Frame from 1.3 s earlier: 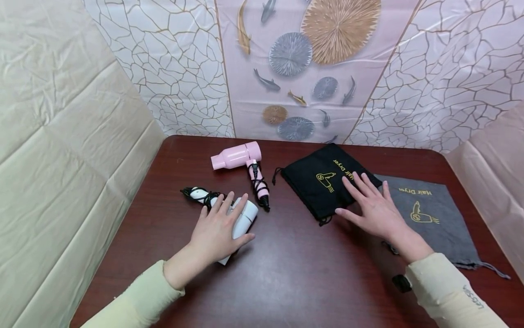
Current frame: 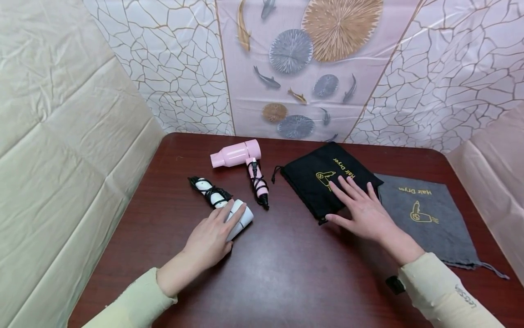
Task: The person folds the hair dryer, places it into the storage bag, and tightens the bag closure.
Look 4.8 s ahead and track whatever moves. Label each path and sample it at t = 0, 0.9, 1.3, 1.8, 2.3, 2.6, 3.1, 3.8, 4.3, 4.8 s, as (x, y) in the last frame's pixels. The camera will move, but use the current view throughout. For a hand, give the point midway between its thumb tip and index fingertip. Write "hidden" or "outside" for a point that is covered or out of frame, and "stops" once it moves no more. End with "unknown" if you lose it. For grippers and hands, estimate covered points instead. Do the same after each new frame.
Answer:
white hair dryer with black cord: (230, 219) (217, 217) (218, 217) (217, 217) (207, 220) (194, 217) (209, 210) (229, 209) (246, 214) (263, 219)
left hand: (243, 223) (225, 221) (223, 222) (220, 225) (208, 228) (195, 226) (207, 218) (228, 215) (244, 216) (261, 218)

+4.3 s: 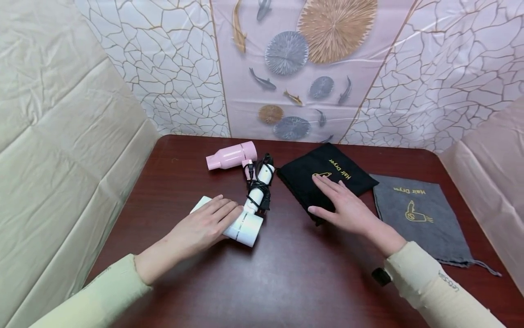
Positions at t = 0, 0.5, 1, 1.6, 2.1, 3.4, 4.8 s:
white hair dryer with black cord: (243, 216) (260, 221) (272, 222) (280, 221) (280, 219) (284, 214) (281, 218)
left hand: (241, 219) (258, 220) (270, 219) (275, 216) (275, 213) (281, 211) (281, 216)
right hand: (315, 193) (310, 185) (307, 178) (306, 173) (300, 172) (300, 167) (285, 176)

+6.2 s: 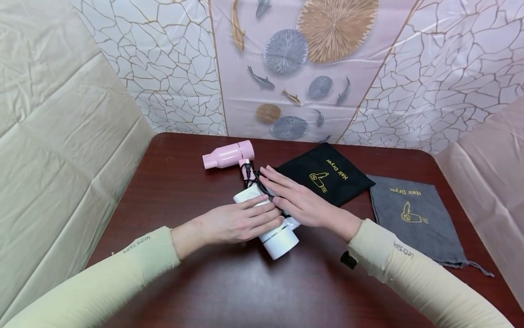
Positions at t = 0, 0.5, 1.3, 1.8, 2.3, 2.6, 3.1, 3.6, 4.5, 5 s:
white hair dryer with black cord: (273, 221) (255, 220) (227, 225) (225, 220) (223, 213) (223, 212) (223, 212) (223, 211) stops
left hand: (275, 222) (256, 223) (231, 229) (227, 221) (222, 210) (209, 200) (211, 203) (225, 215) stops
right hand: (272, 188) (286, 189) (296, 194) (296, 196) (301, 196) (306, 193) (310, 190) (302, 191) stops

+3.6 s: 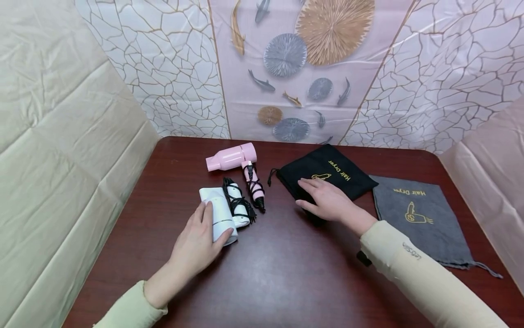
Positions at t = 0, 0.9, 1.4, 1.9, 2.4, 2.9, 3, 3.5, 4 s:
white hair dryer with black cord: (225, 211) (223, 211) (223, 209) (224, 208) (220, 207) (231, 197) (236, 196) (261, 196) (279, 202)
left hand: (227, 215) (226, 216) (224, 216) (221, 215) (216, 212) (225, 202) (229, 201) (253, 198) (273, 202)
right hand: (304, 191) (302, 194) (303, 192) (306, 192) (309, 184) (313, 179) (313, 178) (315, 174) (315, 173)

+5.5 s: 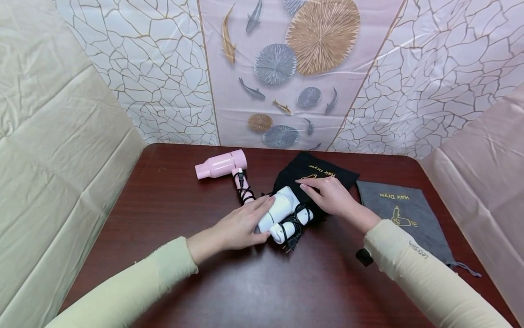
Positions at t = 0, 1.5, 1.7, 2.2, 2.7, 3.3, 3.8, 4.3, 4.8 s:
white hair dryer with black cord: (283, 215) (278, 200) (277, 200) (277, 199) (277, 196) (279, 196) (281, 200) (281, 208) (280, 210)
black drawstring storage bag: (314, 184) (306, 180) (305, 180) (302, 181) (301, 181) (302, 181) (305, 184) (304, 188) (304, 189)
left hand: (277, 214) (276, 196) (274, 195) (275, 195) (274, 191) (277, 190) (282, 194) (282, 205) (281, 209)
right hand: (304, 183) (301, 193) (301, 195) (304, 199) (305, 200) (308, 207) (308, 207) (305, 214) (304, 215)

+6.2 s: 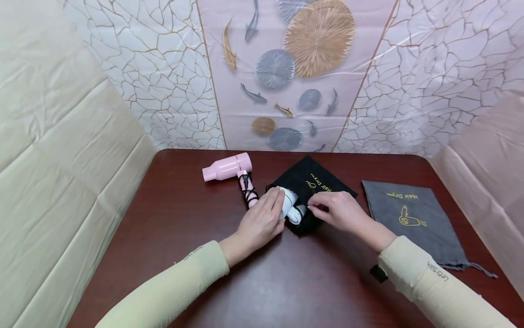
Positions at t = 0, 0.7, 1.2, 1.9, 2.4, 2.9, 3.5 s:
white hair dryer with black cord: (291, 204) (303, 206) (302, 209) (296, 208) (299, 207) stops
black drawstring storage bag: (313, 190) (320, 192) (323, 191) (325, 190) (323, 187) stops
left hand: (287, 204) (302, 202) (302, 204) (297, 199) (298, 200) (294, 199) (284, 197)
right hand: (314, 207) (319, 206) (320, 208) (319, 210) (320, 204) (327, 205) (332, 222)

